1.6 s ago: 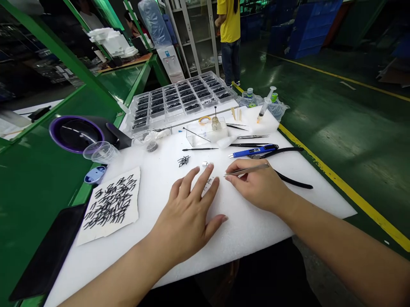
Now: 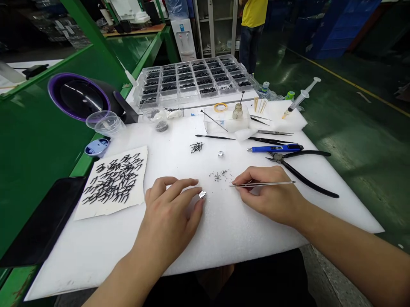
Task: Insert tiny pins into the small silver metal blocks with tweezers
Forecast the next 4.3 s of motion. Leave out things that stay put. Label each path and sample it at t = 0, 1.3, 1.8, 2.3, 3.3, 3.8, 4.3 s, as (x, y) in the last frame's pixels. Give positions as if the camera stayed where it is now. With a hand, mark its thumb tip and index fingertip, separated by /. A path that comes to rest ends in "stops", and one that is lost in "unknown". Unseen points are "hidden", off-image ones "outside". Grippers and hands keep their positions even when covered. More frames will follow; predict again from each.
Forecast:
silver metal tweezers: (263, 183) (263, 216) (259, 223) (260, 223) (283, 232) (290, 214) (287, 213)
small silver metal block: (202, 194) (212, 212) stops
left hand: (201, 199)/(203, 191) (211, 213)/(216, 207) (211, 213)/(218, 207) (210, 214)/(218, 207) (207, 214)/(216, 212) stops
right hand: (242, 189)/(235, 190) (230, 215)/(224, 214) (228, 218)/(223, 216) (229, 218)/(223, 213) (244, 217)/(239, 213) (254, 206)/(248, 201) (253, 206)/(248, 202)

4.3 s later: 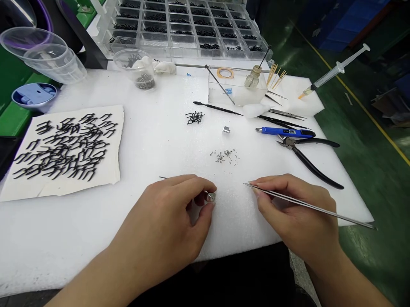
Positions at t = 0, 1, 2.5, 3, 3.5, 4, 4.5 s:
silver metal tweezers: (305, 205) (280, 223) (282, 193) (268, 193) (267, 193) (287, 223) (284, 223)
left hand: (210, 202)/(218, 197) (211, 200)/(216, 199) (206, 196)/(218, 194) (202, 199)/(213, 196) (204, 197)/(215, 194) stops
right hand: (260, 193)/(257, 189) (234, 208)/(228, 206) (232, 186)/(229, 181) (229, 182)/(222, 176) (229, 181)/(222, 176) (233, 208)/(229, 203) (230, 205)/(226, 202)

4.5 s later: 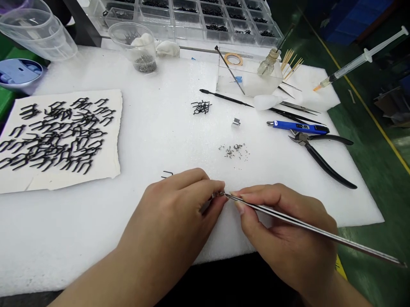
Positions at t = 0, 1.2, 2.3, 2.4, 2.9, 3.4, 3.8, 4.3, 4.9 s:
silver metal tweezers: (306, 226) (304, 239) (306, 242) (307, 243) (307, 230) (307, 234) (299, 243) (297, 247) (300, 231)
left hand: (216, 194)/(223, 196) (216, 194)/(225, 195) (217, 196)/(223, 191) (216, 196)/(224, 191) (219, 196)/(226, 196) (218, 198)/(227, 194) (219, 198)/(228, 197) (221, 193)/(231, 197) (222, 191)/(233, 189)
right hand: (241, 203)/(239, 200) (244, 204)/(241, 201) (250, 207)/(244, 210) (252, 209)/(246, 210) (246, 206)/(240, 202) (245, 205)/(239, 203) (247, 206)/(241, 207) (242, 210)/(236, 212) (242, 208)/(241, 201)

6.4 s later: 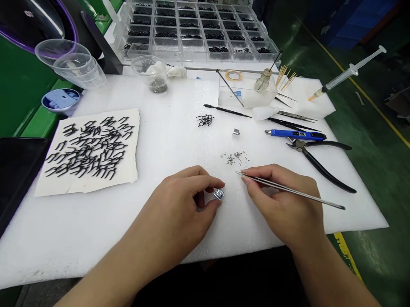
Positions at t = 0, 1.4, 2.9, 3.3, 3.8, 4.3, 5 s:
silver metal tweezers: (288, 189) (293, 225) (297, 244) (301, 224) (288, 231) (403, 239) (243, 121)
small silver metal block: (236, 132) (236, 132) (236, 132) (236, 132) (236, 132) (236, 132) (244, 162)
left hand: (217, 198)/(226, 190) (219, 198)/(232, 194) (221, 195)/(236, 192) (218, 191)/(233, 188) (189, 197)/(196, 176) (179, 185)/(182, 184) (214, 194)/(227, 195)
right hand: (249, 179)/(245, 174) (243, 210)/(239, 207) (241, 210)/(230, 205) (245, 215)/(241, 207) (241, 214)/(233, 205) (346, 205)/(327, 198) (238, 126)/(233, 127)

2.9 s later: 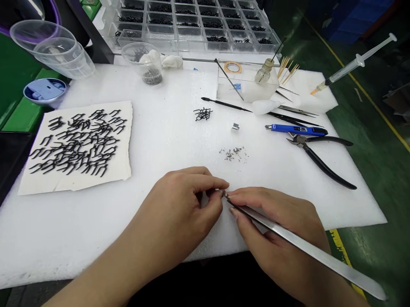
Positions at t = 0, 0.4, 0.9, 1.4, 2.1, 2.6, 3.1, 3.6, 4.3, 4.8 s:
silver metal tweezers: (300, 244) (303, 222) (290, 230) outside (243, 115) (268, 197) (259, 216) (252, 216) (244, 231) (243, 234)
small silver metal block: (235, 127) (235, 127) (235, 127) (235, 127) (244, 158) (251, 182) (223, 191) stops
left hand: (220, 192)/(235, 189) (217, 189)/(232, 185) (186, 194)/(193, 173) (175, 182)/(178, 181) (213, 192)/(225, 192) (213, 193)/(219, 194) (215, 193)/(221, 193) (214, 194)/(215, 198) stops
right hand: (241, 208)/(229, 202) (245, 213)/(241, 204) (241, 212)/(233, 203) (351, 203)/(333, 196) (238, 120)/(232, 122) (255, 190)/(247, 186) (236, 200)/(227, 195) (232, 199)/(221, 193) stops

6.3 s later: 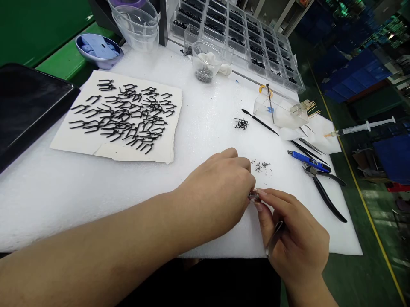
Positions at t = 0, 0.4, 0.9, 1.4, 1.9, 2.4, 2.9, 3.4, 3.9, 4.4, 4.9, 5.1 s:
silver metal tweezers: (275, 236) (281, 234) (275, 233) (276, 234) (326, 211) (279, 132) (245, 115) (288, 128) (303, 131) (306, 147) (305, 147) (309, 134)
small silver metal block: (256, 196) (258, 195) (256, 195) (256, 196) (294, 185) (269, 134) hidden hidden hidden hidden hidden hidden
small black forked clip: hidden hidden hidden hidden hidden hidden hidden (251, 136) (264, 144) (262, 135) (266, 137) (266, 145)
left hand: (247, 195)/(242, 201) (246, 194)/(244, 199) (245, 194)/(245, 200) (244, 193)/(246, 198) (246, 194)/(248, 198) (242, 192)/(253, 187) (233, 149)/(235, 154) (242, 144)/(242, 134) (260, 144)/(271, 145) (262, 140)/(258, 148) (255, 139)/(260, 137) (256, 143)/(272, 143)
right hand: (262, 205)/(258, 198) (264, 204)/(261, 196) (261, 203)/(257, 196) (262, 203)/(259, 198) (294, 188)/(296, 178) (273, 133)/(272, 128) (244, 125)/(238, 127) (256, 132)/(253, 130) (266, 145)/(255, 128) (271, 140)/(263, 133) (269, 143)/(262, 147) (267, 145)/(263, 149)

